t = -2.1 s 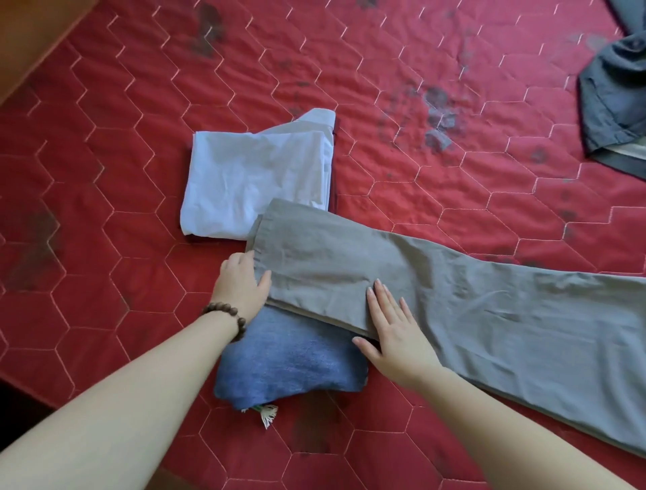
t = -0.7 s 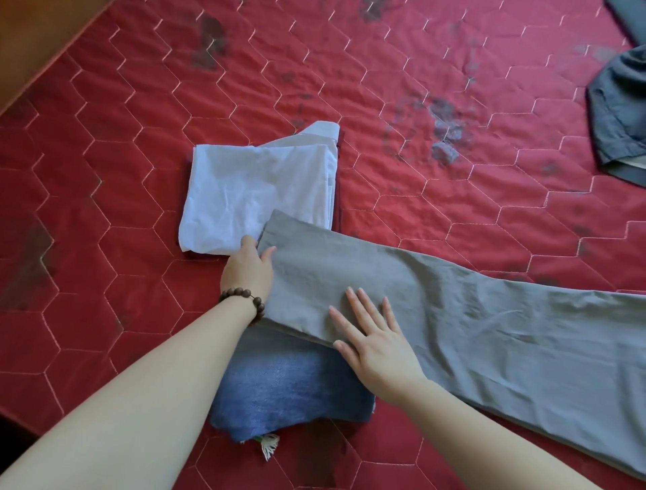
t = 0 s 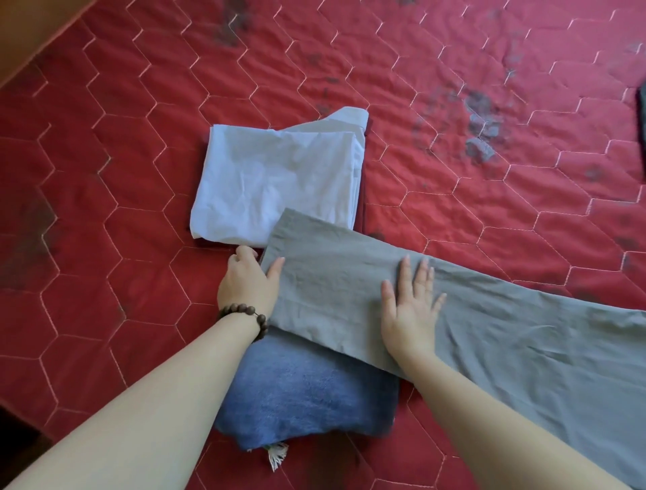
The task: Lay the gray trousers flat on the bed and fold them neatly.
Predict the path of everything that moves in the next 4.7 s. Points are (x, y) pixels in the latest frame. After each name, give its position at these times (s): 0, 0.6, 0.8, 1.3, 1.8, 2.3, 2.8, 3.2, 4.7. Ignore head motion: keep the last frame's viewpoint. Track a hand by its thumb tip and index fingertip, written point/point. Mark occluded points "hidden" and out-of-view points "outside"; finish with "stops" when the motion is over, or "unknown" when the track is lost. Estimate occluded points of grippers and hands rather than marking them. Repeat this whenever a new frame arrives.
light gray trousers: (495, 338) (565, 371) outside outside outside outside outside stops
left hand: (280, 255)/(254, 258) (336, 252)/(352, 235) (407, 273)/(434, 249) (635, 448)/(614, 383) outside outside outside outside/(645, 339) (605, 454)/(598, 428)
right hand: (386, 281)/(406, 254) (319, 294)/(351, 226) (422, 292)/(402, 249) outside outside outside outside outside outside

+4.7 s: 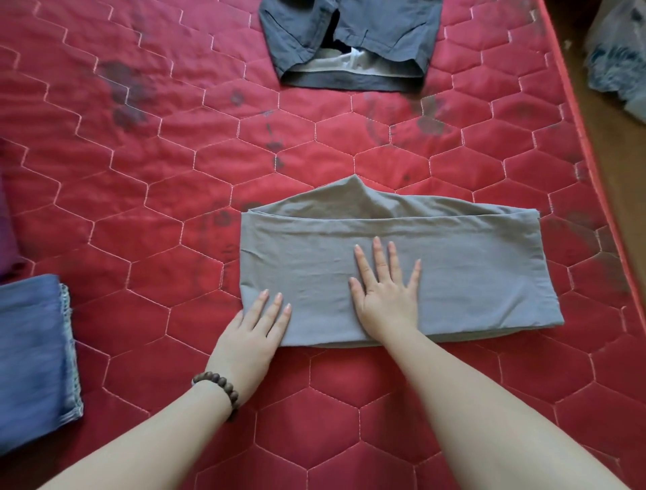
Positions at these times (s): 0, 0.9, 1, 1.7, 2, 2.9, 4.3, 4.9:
light gray trousers: (394, 268) (478, 243) (476, 256) (473, 261) (469, 262) (540, 141) (412, 288) (309, 318)
left hand: (261, 332)/(281, 311) (484, 334)/(503, 275) (474, 303)/(464, 257) (479, 301)/(465, 260) (474, 293)/(474, 259) (436, 151)/(433, 138) (384, 265)/(388, 238) (271, 301)/(270, 270)
right hand: (354, 277)/(362, 246) (514, 229)/(502, 219) (521, 250)/(516, 239) (525, 245)/(535, 213) (515, 242)/(529, 215) (589, 181)/(597, 142) (442, 274)/(462, 239) (356, 303)/(379, 261)

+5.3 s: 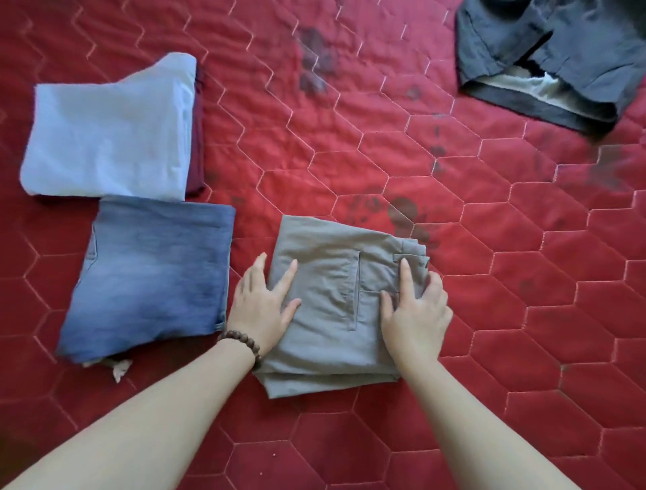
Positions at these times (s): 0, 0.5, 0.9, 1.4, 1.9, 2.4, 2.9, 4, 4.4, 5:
folded blue denim shorts: (151, 275) (151, 275) (151, 275) (140, 274) (227, 269) (313, 288) (330, 222) (339, 305) (343, 308) (346, 311)
left hand: (296, 298)/(291, 261) (306, 309)/(307, 270) (132, 273)/(89, 237) (106, 264)/(93, 256) (183, 262)/(192, 251) (276, 274)/(259, 278) (347, 261)/(348, 220) (288, 298)/(277, 304) (293, 261)/(286, 279) (337, 270)/(328, 228)
right hand: (385, 292)/(407, 261) (331, 293)/(335, 259) (208, 265)/(233, 225) (203, 254)/(238, 222) (245, 243)/(247, 226) (354, 290)/(363, 286) (298, 182)/(306, 192) (389, 303)/(404, 291) (401, 269)/(411, 277) (362, 273)/(375, 239)

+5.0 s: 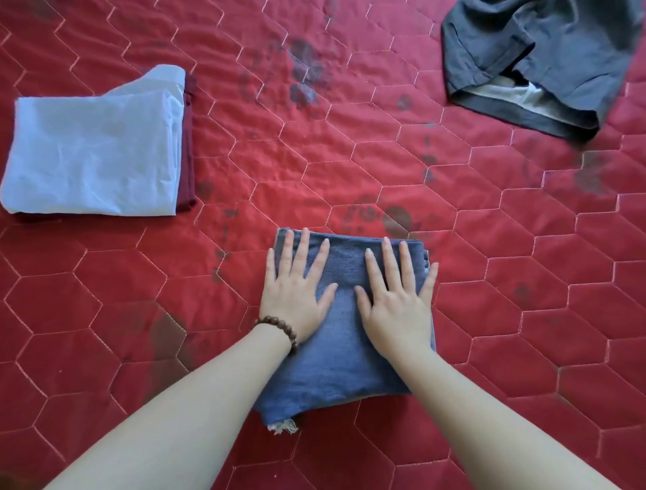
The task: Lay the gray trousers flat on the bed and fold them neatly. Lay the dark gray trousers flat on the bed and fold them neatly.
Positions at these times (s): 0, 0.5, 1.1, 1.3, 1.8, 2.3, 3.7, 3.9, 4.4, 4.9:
folded blue denim shorts: (345, 323) (343, 320) (222, 287) (225, 285) (224, 274) stops
dark gray trousers: (540, 51) (540, 51) (540, 51) (540, 51) (540, 51) (540, 51) (517, 140) (515, 187) (611, 165) hidden
left hand: (334, 282)/(324, 239) (314, 306)/(302, 261) (182, 281)/(149, 243) (194, 296)/(153, 261) (316, 225)/(299, 186) (455, 170)/(415, 132) (431, 247)/(393, 204) (432, 283)/(393, 242) (482, 202)/(513, 191) unknown
right hand: (360, 284)/(372, 250) (368, 325)/(396, 280) (256, 280)/(273, 235) (251, 286)/(268, 244) (368, 248)/(379, 206) (520, 185)/(537, 153) (468, 236)/(470, 237) (453, 296)/(457, 294) (541, 265)/(587, 227) unknown

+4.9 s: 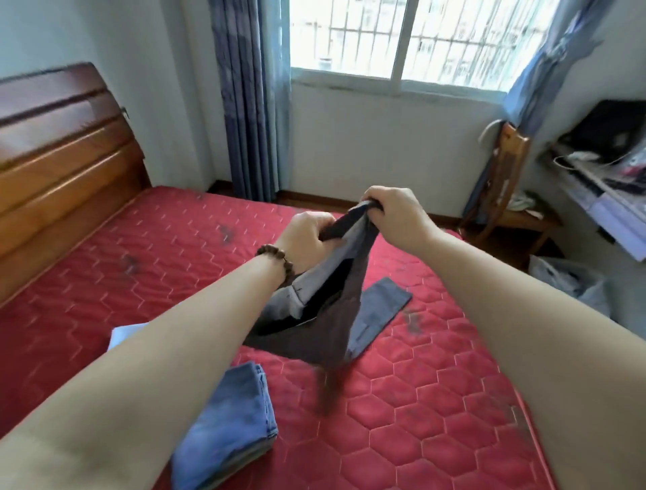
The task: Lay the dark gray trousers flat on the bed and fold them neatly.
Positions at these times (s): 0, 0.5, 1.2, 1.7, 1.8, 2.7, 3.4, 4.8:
dark gray trousers: (328, 308) (356, 294) (371, 257) (402, 229) (400, 220) (424, 231) (421, 194) (422, 164)
left hand: (338, 241)/(333, 243) (262, 231)/(268, 229) (310, 117)/(311, 62) (289, 56)/(279, 48) (280, 16)/(276, 5) (304, 4)/(326, 14) outside/(441, 7) (431, 42)/(422, 51)
right hand: (376, 210)/(366, 207) (494, 111)/(478, 132) (586, 125)/(570, 95) (645, 65)/(622, 54) outside/(645, 20) outside outside/(517, 2) outside

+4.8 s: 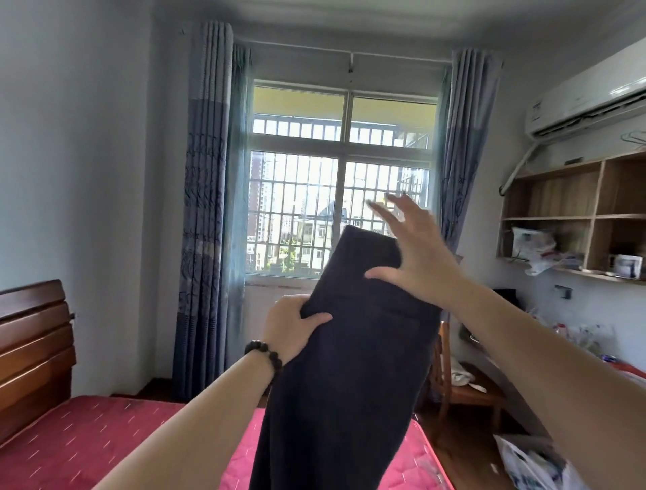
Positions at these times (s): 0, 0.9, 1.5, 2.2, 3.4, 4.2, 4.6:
dark gray trousers: (343, 384) (351, 387) (375, 405) (320, 401) outside outside outside
left hand: (329, 313)/(325, 317) (314, 421)/(307, 411) (267, 378)/(268, 384) (200, 380)/(198, 383) outside outside outside
right hand: (362, 273)/(366, 203) (347, 302)/(362, 286) (459, 325)/(459, 322) (471, 348)/(465, 343) outside outside outside

